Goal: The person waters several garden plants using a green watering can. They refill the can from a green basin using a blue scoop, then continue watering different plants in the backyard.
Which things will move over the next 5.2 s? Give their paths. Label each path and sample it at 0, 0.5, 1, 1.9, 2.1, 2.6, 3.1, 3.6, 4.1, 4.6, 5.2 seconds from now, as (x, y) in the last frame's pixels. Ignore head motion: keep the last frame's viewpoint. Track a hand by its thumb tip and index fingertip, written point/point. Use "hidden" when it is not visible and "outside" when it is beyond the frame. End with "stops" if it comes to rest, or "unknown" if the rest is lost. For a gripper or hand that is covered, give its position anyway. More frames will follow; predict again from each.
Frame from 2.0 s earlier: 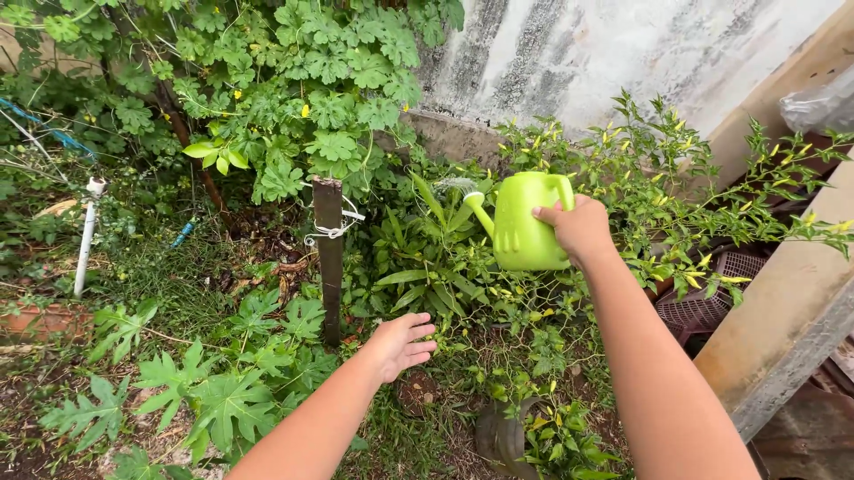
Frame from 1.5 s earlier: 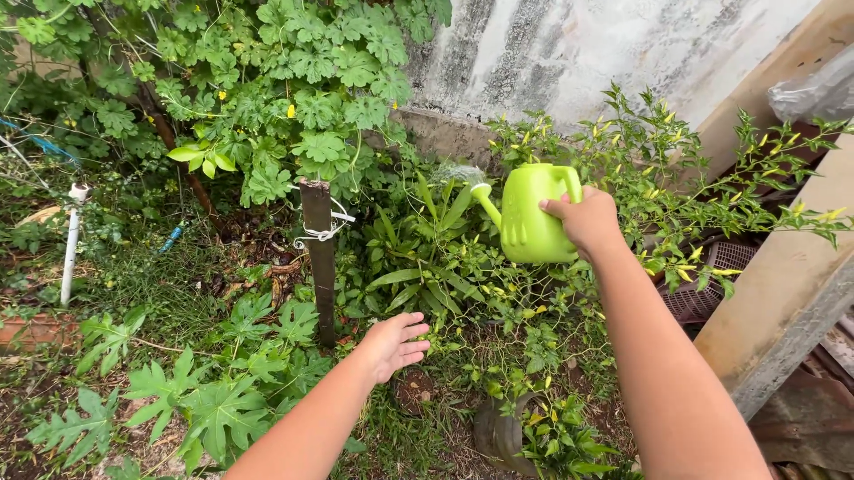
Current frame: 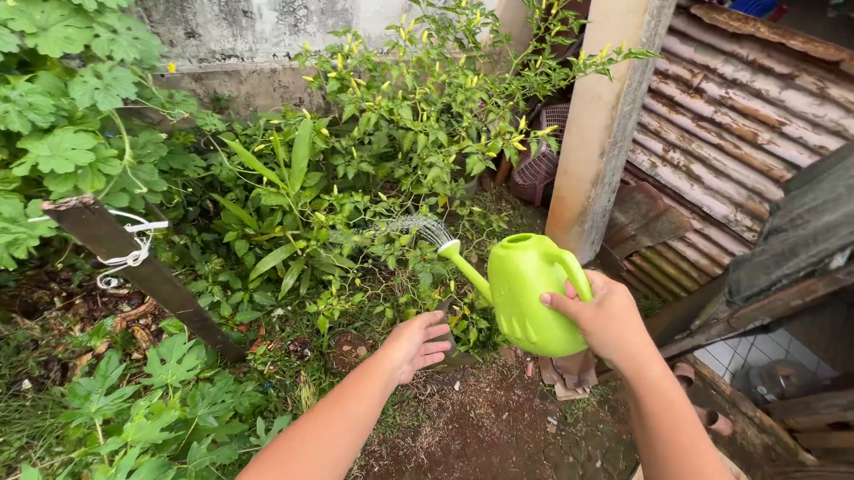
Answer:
green watering can: (536, 296) (587, 428) (625, 465) (630, 454) (634, 463) (637, 460) (607, 420) (582, 383) (613, 403) (626, 408) (581, 360)
left hand: (439, 313)/(439, 315) (543, 425)/(554, 412) (587, 479)/(583, 436) (582, 429)/(573, 424) (582, 439)/(577, 437) (587, 432)/(574, 434) (557, 411)/(547, 406) (545, 385)/(534, 375) (568, 400)/(557, 389) (583, 400)/(575, 396) (538, 357)/(522, 342)
right hand: (544, 298)/(566, 302) (592, 432)/(618, 451) (633, 474)/outside (649, 465)/(668, 476) (658, 475)/outside (657, 474)/outside (630, 428)/(645, 431) (601, 388)/(615, 388) (633, 402)/(650, 406) (646, 409)/(662, 413) (597, 370)/(617, 376)

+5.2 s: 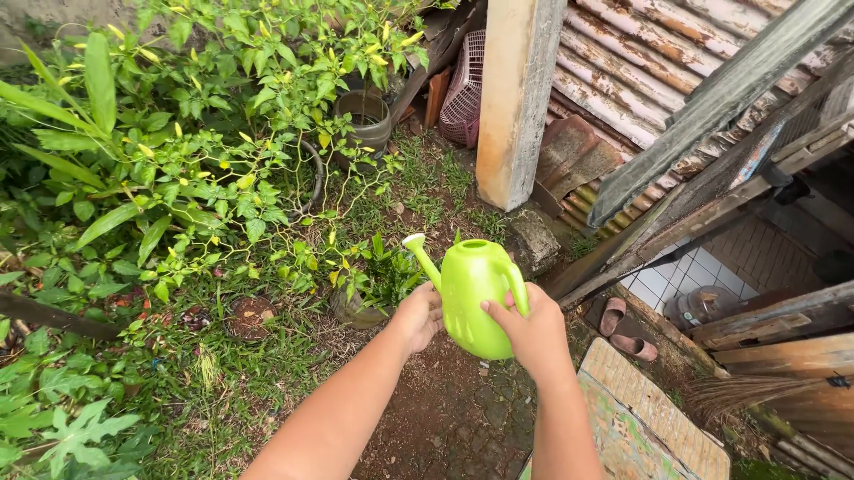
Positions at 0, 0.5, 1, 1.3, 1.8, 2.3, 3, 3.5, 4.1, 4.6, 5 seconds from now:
green watering can: (480, 299) (373, 322) (124, 477) outside outside outside outside outside outside outside outside
left hand: (442, 299)/(433, 288) (305, 304)/(298, 286) outside outside outside outside outside outside outside outside outside
right hand: (488, 306)/(508, 310) (400, 340)/(426, 338) (208, 420)/(211, 462) outside outside outside outside outside outside outside outside

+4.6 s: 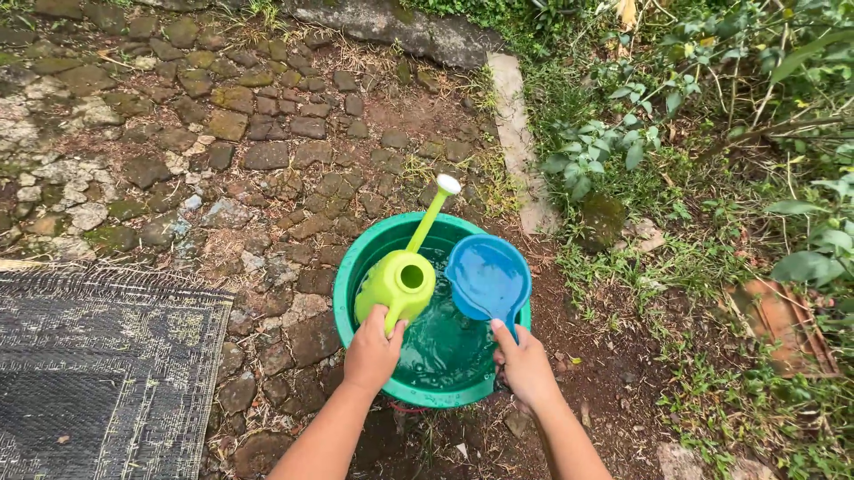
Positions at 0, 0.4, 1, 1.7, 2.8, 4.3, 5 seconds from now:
blue plastic scoop: (488, 279) (479, 269) (475, 260) (475, 256) (477, 245) (535, 261) (577, 268)
right hand: (495, 322)/(498, 343) (491, 318)/(488, 332) (490, 312)/(497, 333) (491, 311)/(505, 327) (492, 306)/(511, 311) (541, 311)/(549, 319) (568, 324)/(571, 330)

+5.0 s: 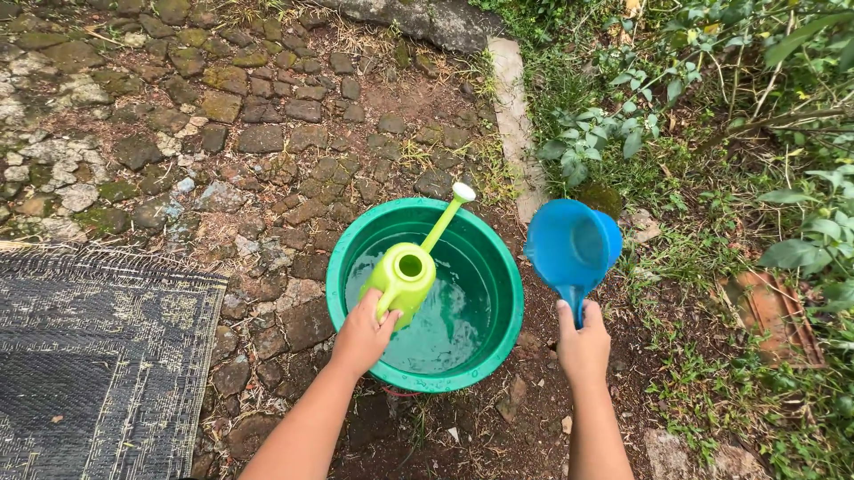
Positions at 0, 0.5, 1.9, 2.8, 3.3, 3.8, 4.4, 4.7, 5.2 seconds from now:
blue plastic scoop: (572, 247) (455, 282) (456, 242) (465, 228) (464, 225) (459, 221) (448, 220) (465, 264) (441, 312)
right hand: (562, 305)/(566, 311) (466, 327)/(475, 322) (473, 300)/(477, 315) (483, 294)/(489, 305) (480, 292)/(495, 297) (474, 289)/(489, 290) (463, 298)/(480, 290) (481, 320)/(488, 319) (470, 335)/(484, 334)

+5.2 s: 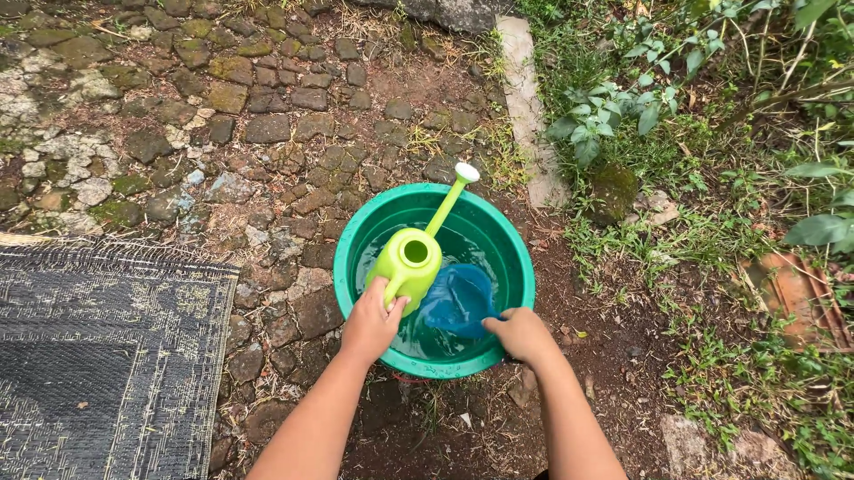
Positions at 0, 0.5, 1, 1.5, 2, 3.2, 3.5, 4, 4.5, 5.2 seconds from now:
green watering can: (406, 268) (407, 268) (409, 270) (410, 271) (411, 270) (412, 269) (411, 269) (408, 258) (420, 251) (626, 91)
blue plastic scoop: (456, 299) (491, 256) (481, 220) (482, 210) (486, 204) (477, 197) (480, 214) (480, 254) (465, 237) (440, 208)
left hand: (405, 300)/(391, 298) (406, 300)/(393, 296) (407, 301)/(395, 297) (408, 302)/(395, 298) (409, 302)/(394, 298) (410, 302)/(396, 298) (411, 301)/(395, 298) (408, 289)/(393, 291) (433, 287)/(415, 296) (678, 238)/(625, 163)
right hand: (486, 321)/(499, 320) (521, 302)/(523, 312) (504, 283)/(511, 285) (502, 275)/(516, 277) (505, 270)/(520, 270) (501, 270)/(520, 266) (502, 275)/(514, 277) (495, 296)/(501, 292) (465, 248)/(476, 250) (623, 78)/(686, 105)

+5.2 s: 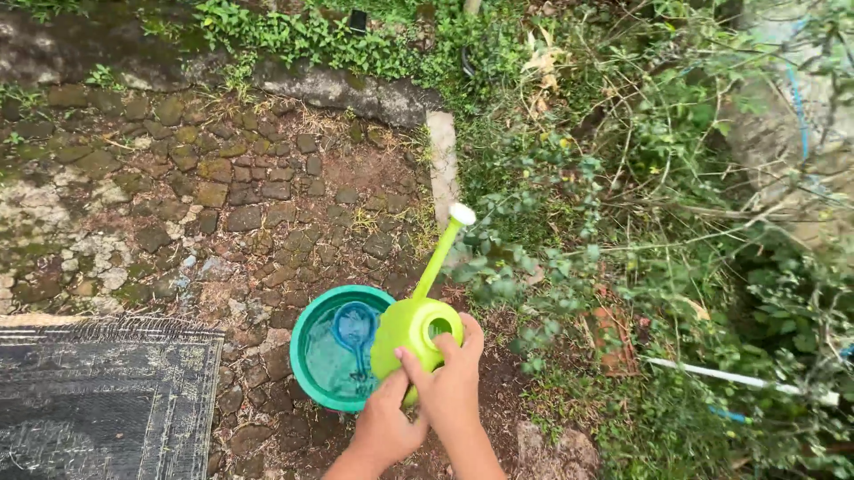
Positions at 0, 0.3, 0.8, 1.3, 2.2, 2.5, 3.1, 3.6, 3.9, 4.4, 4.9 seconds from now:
green watering can: (415, 343) (477, 394) outside outside hidden hidden hidden hidden hidden hidden hidden
left hand: (427, 403)/(419, 365) (423, 350)/(415, 342) outside outside unknown
right hand: (402, 354)/(430, 355) (462, 402)/(493, 411) outside outside unknown

